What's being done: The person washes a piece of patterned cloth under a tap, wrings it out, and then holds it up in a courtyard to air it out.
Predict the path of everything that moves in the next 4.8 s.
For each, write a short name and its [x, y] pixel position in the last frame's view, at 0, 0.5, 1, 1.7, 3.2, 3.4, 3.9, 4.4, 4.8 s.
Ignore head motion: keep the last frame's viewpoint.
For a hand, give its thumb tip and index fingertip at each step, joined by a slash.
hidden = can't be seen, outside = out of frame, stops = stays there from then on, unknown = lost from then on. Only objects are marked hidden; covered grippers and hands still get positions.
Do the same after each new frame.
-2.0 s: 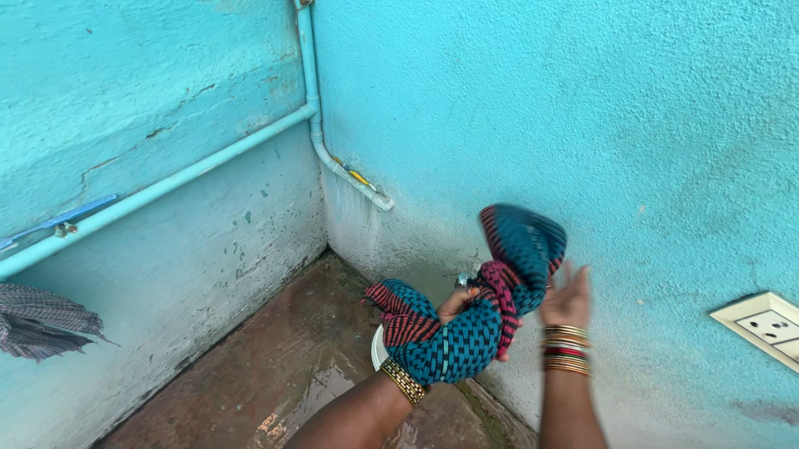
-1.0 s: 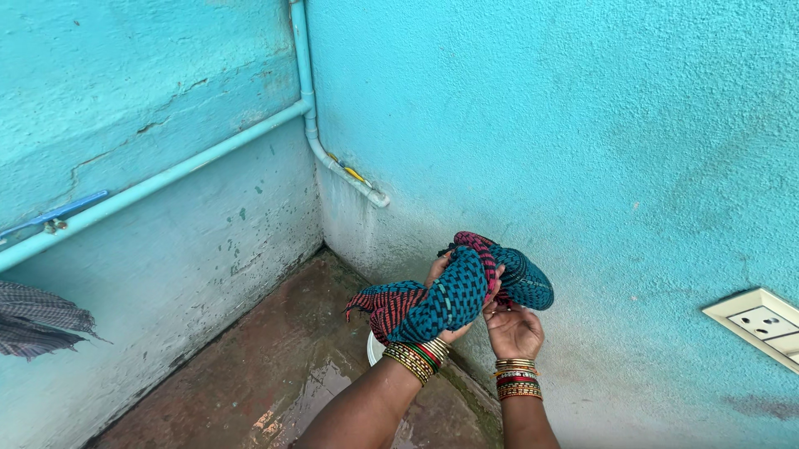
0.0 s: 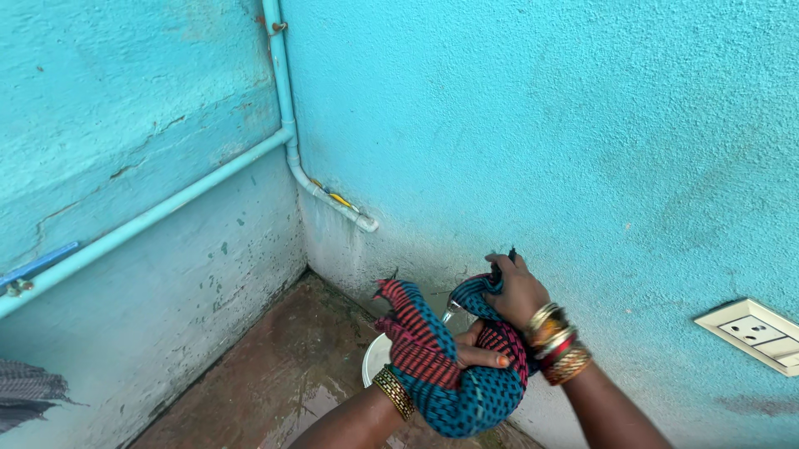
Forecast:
teal and maroon patterned cloth: [474, 380] [484, 323] [459, 321] [454, 333] [436, 358] [444, 345] [458, 341] [451, 335] [429, 370]
left hand: [477, 323]/[508, 342] [470, 296]/[508, 308] [437, 297]/[482, 306] [440, 306]/[480, 315] [472, 328]/[480, 317] [463, 310]/[492, 329] [471, 294]/[526, 301] [462, 300]/[483, 293] [473, 350]/[467, 327]
right hand: [482, 297]/[490, 252] [550, 249]/[483, 248] [549, 296]/[510, 257] [555, 295]/[503, 265] [472, 289]/[481, 270] [493, 291]/[469, 279] [562, 283]/[503, 271] [547, 319]/[486, 277] [516, 287]/[492, 283]

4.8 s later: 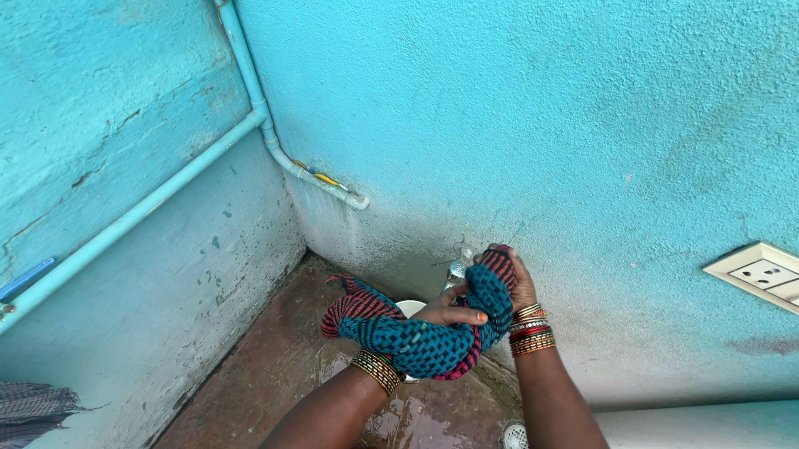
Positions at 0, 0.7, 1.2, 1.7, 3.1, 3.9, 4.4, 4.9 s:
teal and maroon patterned cloth: [437, 340] [443, 346] [440, 350] [444, 312] [435, 350] [429, 339] [423, 336] [385, 296]
left hand: [479, 317]/[471, 293] [489, 337]/[445, 289] [492, 326]/[446, 274] [463, 291]/[461, 280] [490, 339]/[445, 293] [478, 325]/[439, 286] [468, 319]/[431, 282] [430, 320]/[400, 287]
right hand: [517, 247]/[492, 246] [463, 267]/[467, 267] [464, 257]/[468, 259] [540, 247]/[500, 219] [446, 283]/[454, 276] [437, 271]/[449, 264] [429, 269]/[437, 263] [353, 364]/[345, 282]

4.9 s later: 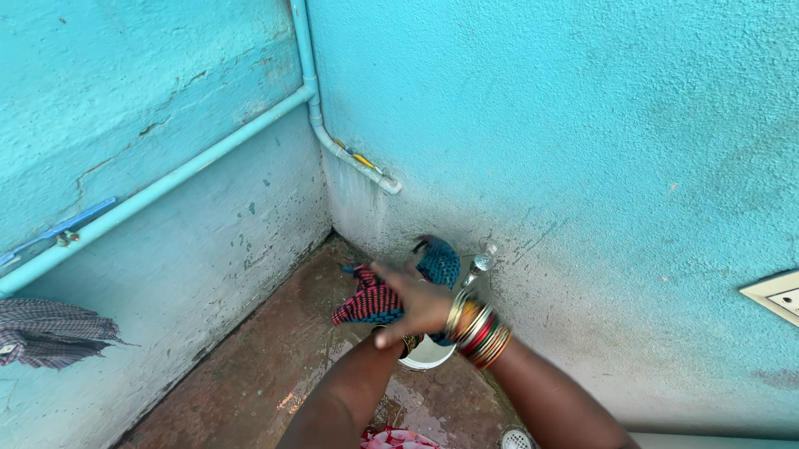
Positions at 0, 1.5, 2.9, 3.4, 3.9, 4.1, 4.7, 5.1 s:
teal and maroon patterned cloth: [406, 284] [510, 269] [486, 287] [487, 253] [538, 250] [539, 254] [490, 244] [484, 275]
left hand: [447, 313]/[421, 278] [420, 246]/[421, 241] [454, 265]/[422, 214] [482, 291]/[469, 228] [525, 324]/[562, 275] [527, 331]/[564, 284] [474, 265]/[477, 216] [464, 249]/[463, 202]
right hand: [374, 336]/[374, 260] [553, 260]/[559, 224] [545, 270]/[526, 263] [521, 265]/[507, 268] [529, 244]/[510, 239] [529, 245]/[509, 236] [518, 248]/[512, 239] [532, 257]/[576, 240]

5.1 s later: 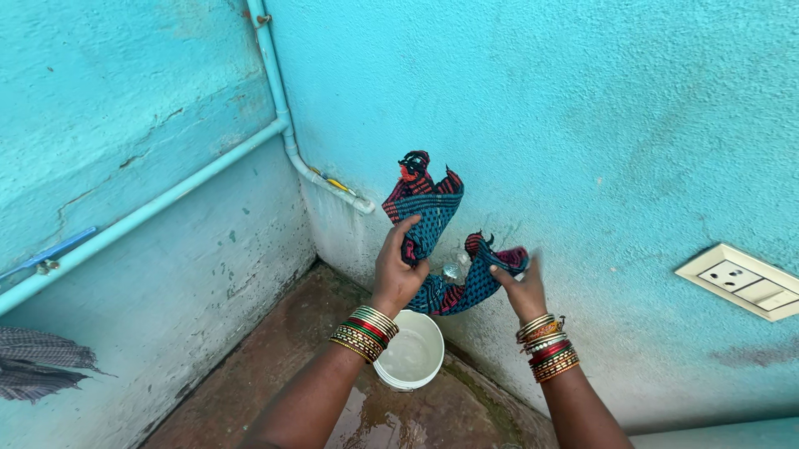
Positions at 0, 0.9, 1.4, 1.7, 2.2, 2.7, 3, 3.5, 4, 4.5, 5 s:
teal and maroon patterned cloth: [447, 284] [451, 311] [439, 336] [432, 338] [413, 350] [463, 428] outside outside outside outside outside
left hand: [423, 259]/[417, 217] [454, 287]/[447, 259] [384, 314]/[385, 294] [373, 348]/[373, 322] [366, 288]/[372, 280] [409, 339]/[418, 331] [475, 426]/[484, 415] outside outside outside outside
right hand: [492, 266]/[533, 248] [463, 269]/[460, 265] [495, 271]/[493, 266] [512, 283]/[517, 282] [538, 346]/[545, 352] outside outside outside unknown

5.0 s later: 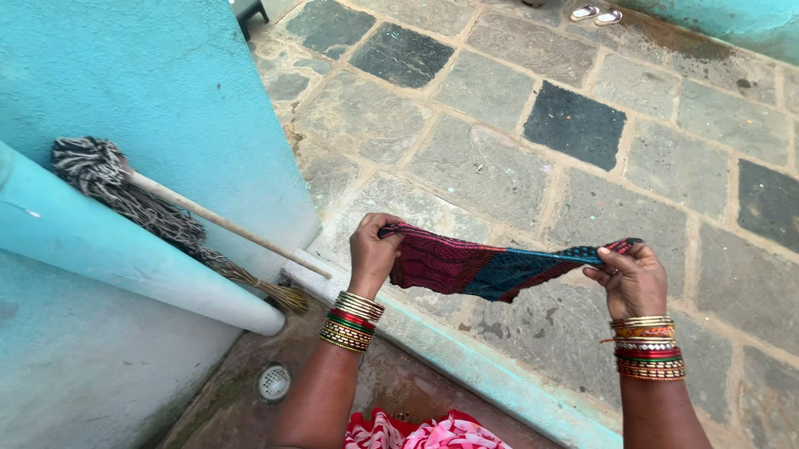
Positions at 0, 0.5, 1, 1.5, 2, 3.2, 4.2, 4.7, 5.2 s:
teal and maroon patterned cloth: [481, 268] [497, 243] [487, 212] [535, 146] [606, 103] [619, 29] outside outside outside
left hand: [402, 234]/[402, 226] [417, 217]/[418, 210] [415, 181]/[415, 174] [474, 116]/[473, 109] [550, 76]/[550, 69] outside outside outside outside
right hand: [607, 251]/[619, 248] [598, 189]/[607, 184] [579, 173]/[587, 170] [619, 105]/[626, 102] [691, 67]/[701, 63] [690, 32]/[694, 32] outside outside outside

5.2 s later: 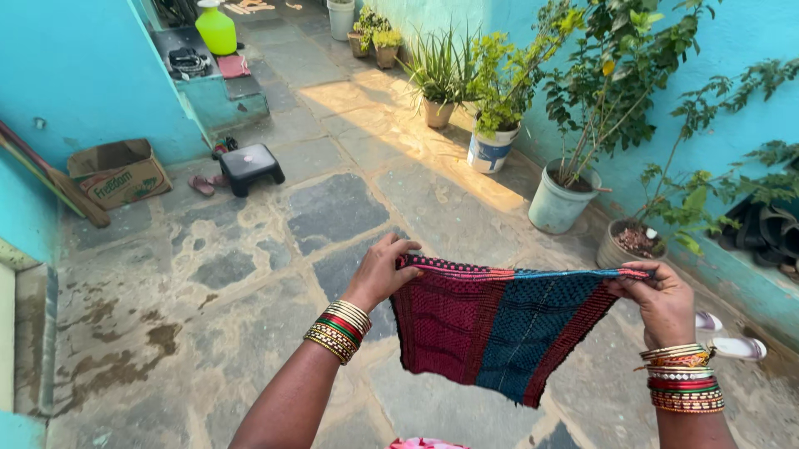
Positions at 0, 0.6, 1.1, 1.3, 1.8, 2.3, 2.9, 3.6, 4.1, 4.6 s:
teal and maroon patterned cloth: [497, 327] [445, 208] [443, 123] [435, 105] [425, 60] [412, 41] [408, 7] outside outside outside
left hand: [418, 274]/[417, 247] [372, 172]/[371, 171] [379, 97]/[386, 84] [375, 71]/[377, 65] [372, 30]/[374, 24] [364, 17]/[363, 8] outside outside outside outside
right hand: [624, 278]/[627, 269] [545, 167]/[546, 160] [521, 85]/[522, 80] [508, 67]/[509, 63] [483, 39]/[489, 34] [466, 16]/[470, 11] outside outside outside outside

